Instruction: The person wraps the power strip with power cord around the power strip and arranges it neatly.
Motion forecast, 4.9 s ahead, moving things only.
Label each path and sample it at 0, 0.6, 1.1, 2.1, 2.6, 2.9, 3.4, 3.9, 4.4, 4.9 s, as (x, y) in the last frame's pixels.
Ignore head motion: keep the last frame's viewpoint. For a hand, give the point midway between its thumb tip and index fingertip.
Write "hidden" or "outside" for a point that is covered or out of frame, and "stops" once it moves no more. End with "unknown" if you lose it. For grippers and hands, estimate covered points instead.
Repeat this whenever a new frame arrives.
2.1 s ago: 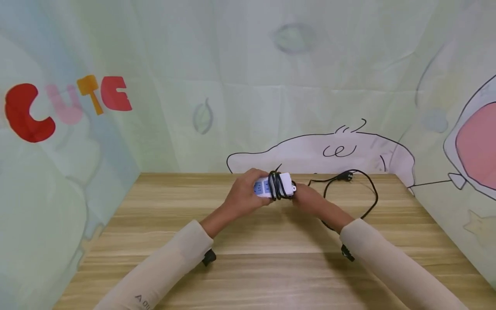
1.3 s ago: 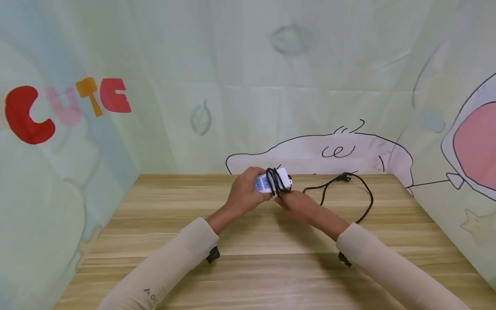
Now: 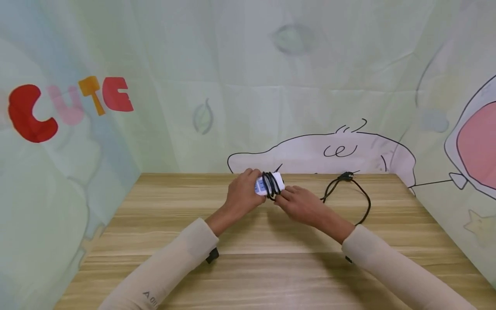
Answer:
white power strip with black cord: (269, 184) (268, 179) (261, 172) (256, 177) (269, 195) (272, 202) (276, 203) (278, 196) (276, 188) (274, 179)
left hand: (254, 186) (252, 182) (248, 176) (242, 181) (251, 194) (258, 200) (262, 202) (265, 197) (265, 190) (264, 183)
right hand: (268, 201) (268, 200) (273, 203) (272, 199) (269, 193) (267, 187) (267, 185) (271, 184) (280, 184) (282, 193)

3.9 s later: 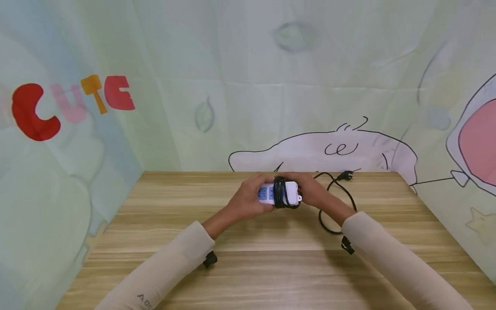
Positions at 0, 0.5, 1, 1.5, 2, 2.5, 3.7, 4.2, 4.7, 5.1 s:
white power strip with black cord: (278, 194) (277, 186) (275, 178) (268, 172) (267, 180) (271, 187) (278, 204) (282, 200) (278, 178) (270, 168)
left hand: (266, 195) (266, 188) (264, 182) (257, 179) (254, 188) (258, 189) (260, 199) (265, 195) (265, 183) (258, 174)
right hand: (271, 182) (280, 182) (283, 192) (273, 196) (274, 200) (272, 198) (272, 187) (275, 180) unknown

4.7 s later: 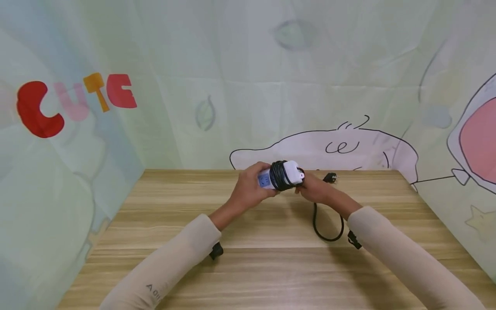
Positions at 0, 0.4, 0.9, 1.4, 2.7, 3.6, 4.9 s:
white power strip with black cord: (279, 176) (271, 166) (262, 162) (258, 169) (276, 198) (278, 199) (267, 168)
left hand: (266, 181) (258, 172) (250, 170) (245, 175) (260, 198) (264, 200) (260, 176)

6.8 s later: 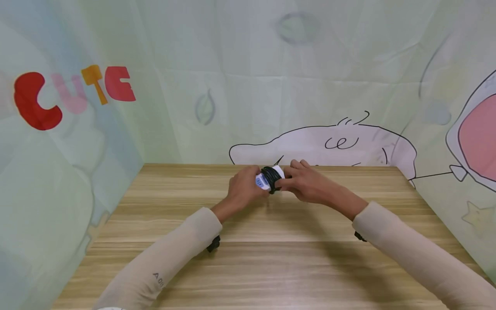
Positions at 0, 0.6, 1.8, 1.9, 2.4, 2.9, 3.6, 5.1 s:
white power strip with black cord: (270, 178) (284, 200) (283, 176) (281, 173) (275, 175) (273, 181) (268, 179) (286, 188)
left hand: (256, 185) (268, 201) (270, 183) (269, 181) (263, 182) (260, 187) (254, 187) (270, 190)

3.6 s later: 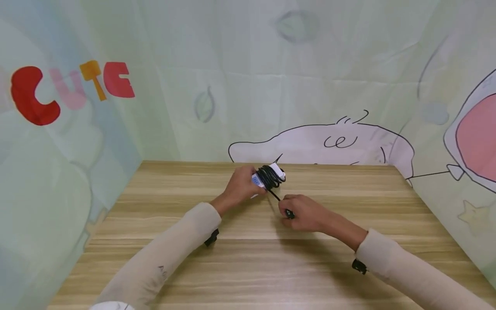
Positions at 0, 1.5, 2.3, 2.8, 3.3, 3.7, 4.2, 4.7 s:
white power strip with black cord: (267, 177) (285, 186) (276, 188) stops
left hand: (253, 185) (269, 188) (267, 189) (267, 183) stops
right hand: (276, 219) (275, 173) (271, 172) (272, 174) (278, 177) stops

